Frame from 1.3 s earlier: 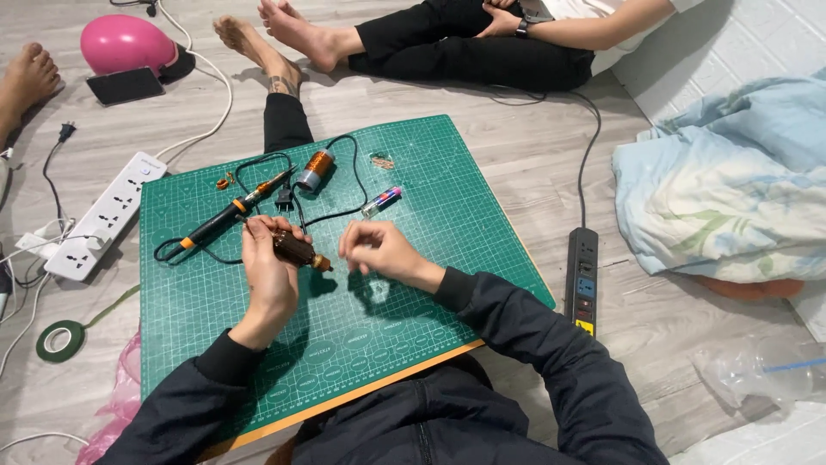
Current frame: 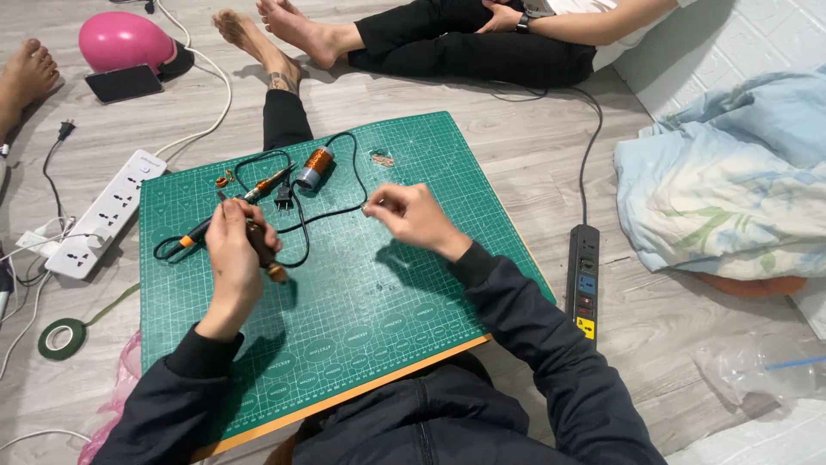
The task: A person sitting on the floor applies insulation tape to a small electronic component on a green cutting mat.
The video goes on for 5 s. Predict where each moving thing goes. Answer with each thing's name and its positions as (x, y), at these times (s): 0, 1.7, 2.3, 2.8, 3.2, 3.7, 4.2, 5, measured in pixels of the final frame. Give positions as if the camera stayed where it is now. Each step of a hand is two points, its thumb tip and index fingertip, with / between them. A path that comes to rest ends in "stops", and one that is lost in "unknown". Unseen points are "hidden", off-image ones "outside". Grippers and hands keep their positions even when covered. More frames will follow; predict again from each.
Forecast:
small motor armature with copper windings: (259, 243) (367, 320) (379, 344) (315, 279) (260, 245) (275, 247) (291, 250) (323, 277)
left hand: (221, 200)/(246, 212) (377, 331)/(385, 277) (386, 363)/(387, 340) (328, 275)/(321, 272) (273, 238)/(262, 236) (298, 254)/(295, 246) (310, 242)/(302, 238) (342, 281)/(335, 254)
right hand: (368, 210)/(368, 210) (435, 163)/(426, 159) (428, 157)/(418, 149) (440, 147)/(446, 183) (424, 181)/(418, 161) (322, 248)/(311, 240) (328, 246)/(314, 253) (335, 251)/(343, 251)

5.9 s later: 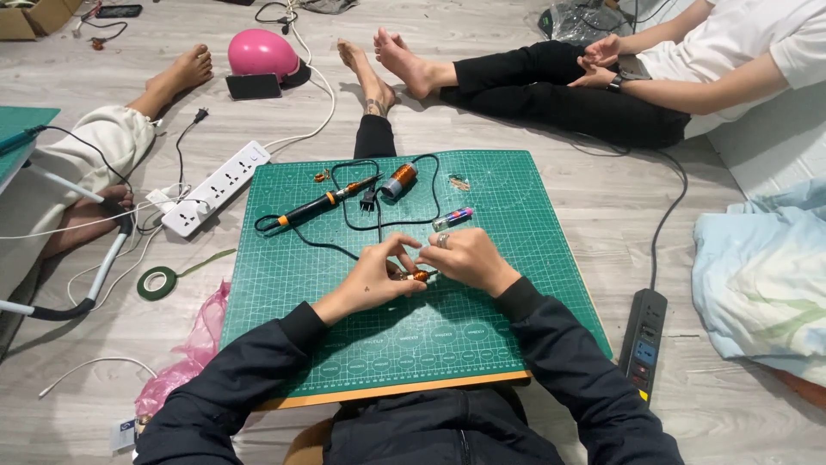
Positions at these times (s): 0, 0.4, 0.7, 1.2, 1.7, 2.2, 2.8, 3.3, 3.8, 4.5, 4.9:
small motor armature with copper windings: (408, 275) (393, 255) (400, 267) (410, 275) (398, 250) (410, 266) (394, 253) (401, 256) (397, 248) (393, 253) (403, 255)
left hand: (419, 285)/(419, 248) (407, 259)/(404, 244) (418, 269)/(413, 253) (423, 283)/(420, 248) (406, 252)/(404, 240) (421, 271)/(417, 256) (410, 250)/(417, 239) (405, 248)/(415, 241) (401, 240)/(408, 235) (407, 245)/(411, 235) (409, 257)/(415, 238)
right hand: (419, 253)/(427, 254) (423, 255)/(422, 258) (429, 258)/(423, 260) (423, 248)/(423, 249) (425, 251)/(420, 253) (434, 261)/(420, 258) (429, 255)/(420, 259) (433, 255)/(418, 265) (437, 258)/(426, 254) (423, 251)/(416, 253) (434, 254)/(420, 262)

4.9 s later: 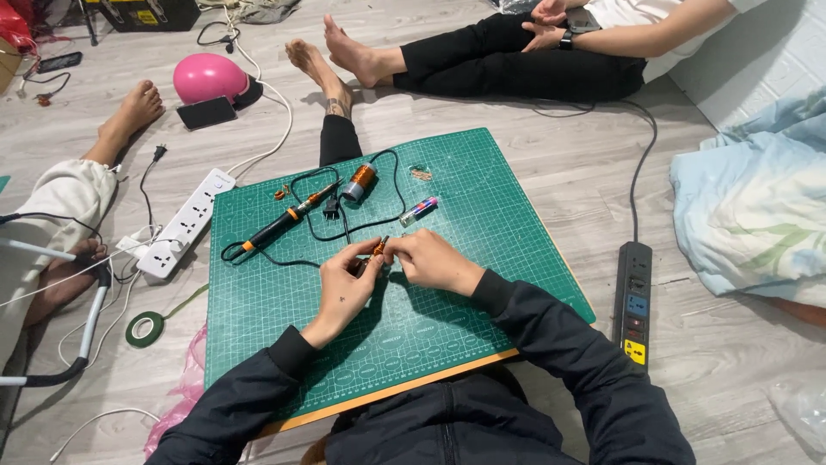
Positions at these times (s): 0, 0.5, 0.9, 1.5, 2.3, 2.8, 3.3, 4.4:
left hand: (378, 260)/(380, 240) (377, 259)/(378, 238) (379, 258)/(379, 239) (392, 265)/(393, 254) (384, 261)/(385, 252) (385, 262)/(382, 252) (385, 266)/(382, 256) (387, 265)/(382, 261)

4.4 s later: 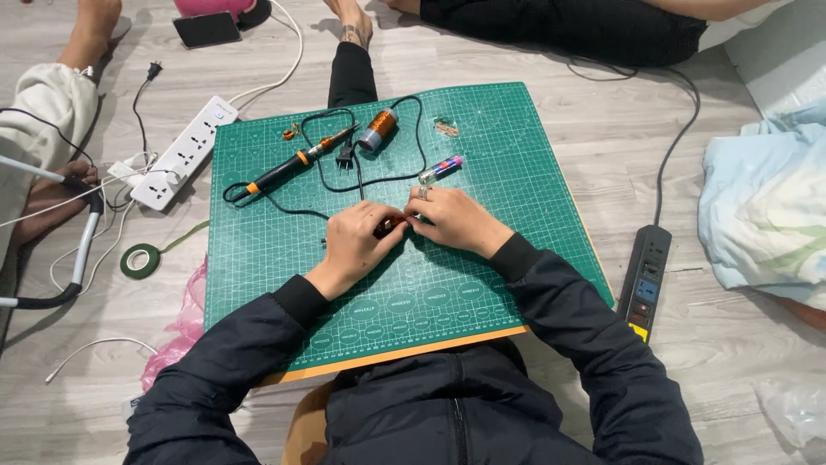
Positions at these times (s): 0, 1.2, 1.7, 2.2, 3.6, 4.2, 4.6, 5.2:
left hand: (404, 221)/(399, 216) (399, 222)/(391, 208) (392, 223)/(389, 208) (388, 226)/(388, 209) (392, 225)/(390, 208) (396, 220)/(392, 211) stops
right hand: (410, 219)/(415, 215) (404, 205)/(405, 208) (404, 203)/(407, 204) (404, 209)/(407, 206) (409, 212)/(408, 207) stops

